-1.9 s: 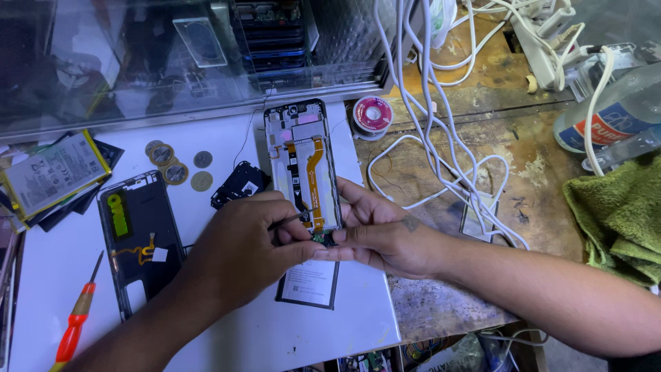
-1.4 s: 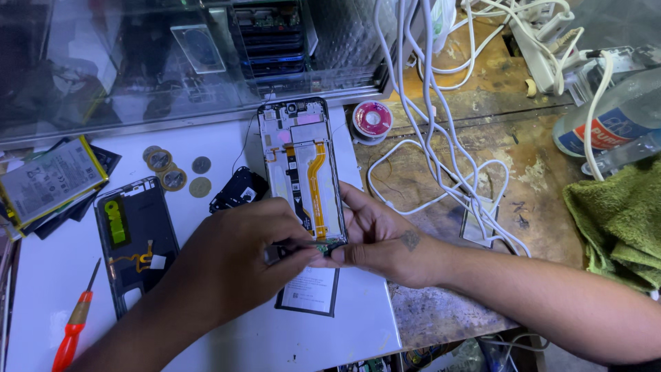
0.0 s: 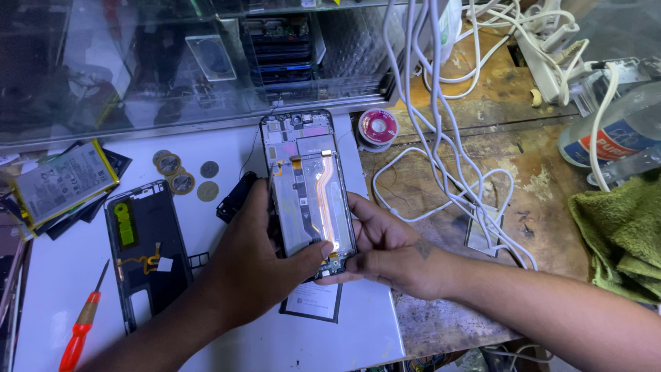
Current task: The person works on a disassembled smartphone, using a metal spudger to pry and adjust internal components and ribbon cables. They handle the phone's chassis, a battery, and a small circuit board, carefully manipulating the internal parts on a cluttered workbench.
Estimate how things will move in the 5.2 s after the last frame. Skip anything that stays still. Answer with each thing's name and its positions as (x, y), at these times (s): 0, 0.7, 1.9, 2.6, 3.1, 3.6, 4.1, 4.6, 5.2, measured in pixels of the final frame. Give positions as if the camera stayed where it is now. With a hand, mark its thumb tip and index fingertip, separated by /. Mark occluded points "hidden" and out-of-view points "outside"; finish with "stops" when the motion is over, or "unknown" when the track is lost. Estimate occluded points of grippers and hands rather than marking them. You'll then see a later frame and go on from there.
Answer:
opened smartphone chassis with orange ribbon cable: (308, 193) (310, 196) (303, 211) (314, 223) (338, 251) (366, 281) stops
thin metal spudger: hidden hidden hidden (239, 163) (249, 186) (298, 219) (310, 239) stops
left hand: (323, 251)/(296, 187) (319, 241)/(302, 202) (311, 246)/(293, 209) (259, 181)/(271, 159) (281, 203)/(277, 203) (315, 244)/(321, 233) (330, 264)/(331, 247) (327, 269)/(328, 252) (329, 270)/(330, 253)
right hand: (358, 268)/(318, 194) (342, 262)/(319, 200) (343, 262)/(309, 207) (370, 221)/(328, 206) (359, 204)/(342, 201) (349, 255)/(331, 245) (349, 263)/(343, 258) (355, 260)/(348, 260) (352, 265)/(350, 259)

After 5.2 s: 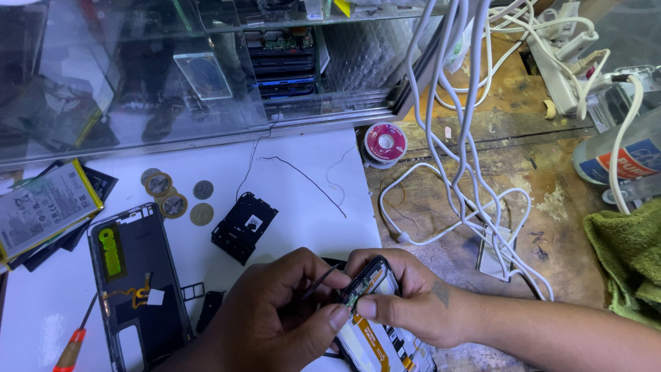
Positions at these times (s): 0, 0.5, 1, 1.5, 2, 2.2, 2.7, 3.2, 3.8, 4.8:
opened smartphone chassis with orange ribbon cable: (381, 330) (382, 329) (380, 328) (374, 325) (375, 337) (377, 339) (382, 343) (386, 349) (372, 234) (363, 268)
thin metal spudger: (315, 284) (316, 284) (318, 285) (305, 273) (305, 275) (307, 274) (307, 277) (307, 291) (255, 222) (308, 292)
left hand: (336, 318)/(337, 295) (339, 320)/(341, 293) (338, 316)/(340, 293) (330, 315)/(331, 292) (328, 327)/(318, 303) (328, 330)/(317, 306) (332, 328)/(318, 310) (332, 329)/(315, 326) (289, 257)/(294, 245) (347, 352)/(341, 308)
right hand: (362, 310)/(359, 301) (361, 309)/(358, 297) (360, 303)/(372, 304) (349, 300)/(343, 298) (343, 330)/(340, 310) (340, 331)/(333, 311) (343, 332)/(333, 310) (352, 332)/(325, 297) (367, 290)/(339, 272) (366, 266)/(347, 250)

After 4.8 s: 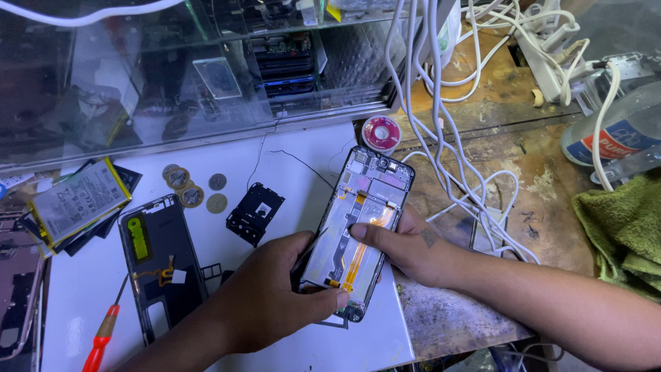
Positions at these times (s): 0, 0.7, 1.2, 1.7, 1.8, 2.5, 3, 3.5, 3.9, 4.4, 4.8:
opened smartphone chassis with orange ribbon cable: (357, 232) (362, 238) (359, 232) (341, 203) (340, 197) (335, 191) (346, 204) (344, 205) (342, 208) stops
thin metal spudger: (307, 252) (320, 261) (317, 263) (300, 259) (296, 258) (269, 252) hidden hidden hidden hidden hidden
left hand: (341, 301)/(338, 269) (356, 312)/(352, 275) (356, 303)/(352, 274) (312, 241)/(324, 249) (303, 234)/(322, 242) (291, 230)/(322, 238) (329, 259)/(336, 244) (335, 285)/(339, 254) (331, 290)/(338, 253) (345, 286)/(341, 254) (344, 284)/(341, 257)
right hand: (360, 233)/(344, 221) (363, 239)/(346, 227) (367, 230)/(348, 219) (405, 174)/(383, 222) (390, 186)/(377, 217) (392, 195)/(363, 221) (356, 240)/(344, 217) (351, 244)/(341, 222) (350, 245)/(339, 222) stops

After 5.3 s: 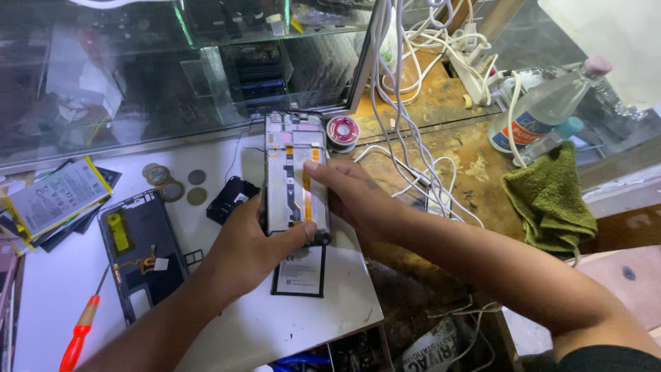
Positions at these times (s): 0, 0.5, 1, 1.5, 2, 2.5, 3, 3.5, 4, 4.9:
thin metal spudger: hidden hidden hidden hidden hidden hidden (242, 177) (226, 186) (230, 186) (224, 172)
left hand: (309, 230)/(304, 214) (314, 229)/(312, 213) (314, 230)/(311, 211) (312, 233)/(308, 211) (311, 233)/(305, 204) (311, 233)/(307, 213) (267, 176)/(249, 175) (246, 168)/(245, 160) (251, 171)/(250, 162) (246, 171)/(244, 154)
right hand: (310, 168)/(293, 181) (312, 146)/(259, 149) (313, 149)/(262, 154) (313, 142)/(254, 155) (320, 138)/(259, 147) (318, 140)/(258, 148) (322, 134)/(258, 150) (321, 137)/(259, 169) (317, 141)/(264, 172) (308, 156)/(262, 175)

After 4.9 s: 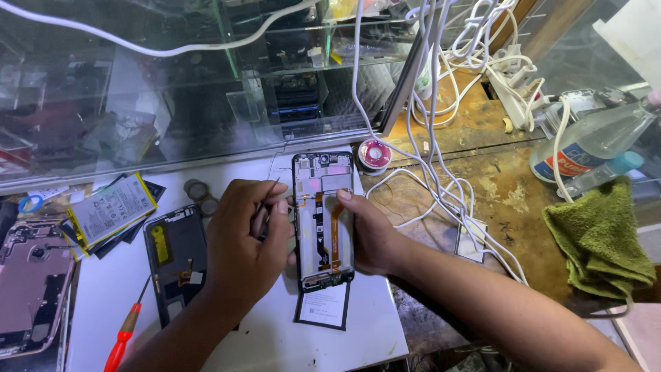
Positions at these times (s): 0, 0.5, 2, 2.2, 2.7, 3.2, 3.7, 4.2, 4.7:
opened smartphone chassis with orange ribbon cable: (323, 221) (321, 224) (331, 236) (333, 234) (333, 234) (331, 235) (330, 236) (334, 241) (333, 244)
thin metal spudger: (261, 207) hidden hidden hidden hidden hidden (288, 226) hidden hidden
left hand: (282, 206)/(281, 190) (255, 189)/(260, 171) (307, 246)/(293, 175) (313, 256)/(298, 171) (322, 266)/(302, 174) (322, 265)/(301, 178) (322, 264)/(299, 177) (313, 260)/(298, 186) (314, 257)/(296, 188)
right hand: (341, 191)/(295, 206) (342, 194)/(289, 206) (335, 204)/(308, 229) (337, 202)/(321, 234) (334, 203)/(302, 224) (333, 206)/(305, 228) (328, 207)/(305, 226) (332, 216)/(310, 232) (329, 218)/(312, 232)

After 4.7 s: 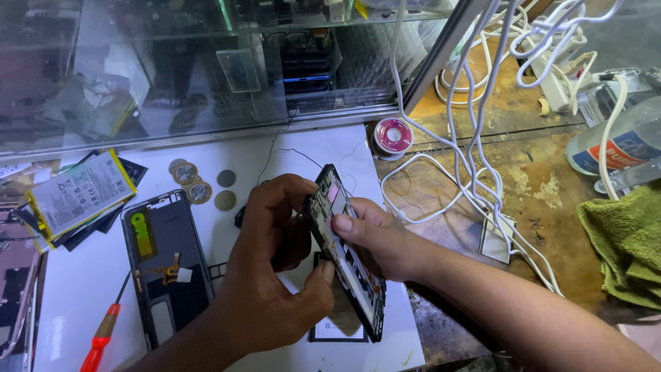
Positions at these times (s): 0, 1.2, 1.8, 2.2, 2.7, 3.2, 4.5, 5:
opened smartphone chassis with orange ribbon cable: (346, 251) (347, 253) (345, 254) (346, 253) (335, 246) (327, 240) (341, 243) (342, 243)
thin metal spudger: hidden hidden hidden hidden (259, 203) (248, 191) (260, 209) (261, 213)
left hand: (326, 270)/(307, 187) (318, 264)/(308, 194) (321, 258)/(309, 192) (314, 258)/(309, 191) (297, 204)/(292, 166) (287, 193)/(287, 166) (296, 209)/(294, 185) (297, 208)/(295, 187)
right hand: (342, 218)/(319, 230) (342, 220)/(324, 232) (347, 208)/(319, 225) (362, 186)/(318, 212) (362, 178)/(308, 200) (364, 179)/(301, 208) (373, 183)/(301, 233) (374, 182)/(309, 219)

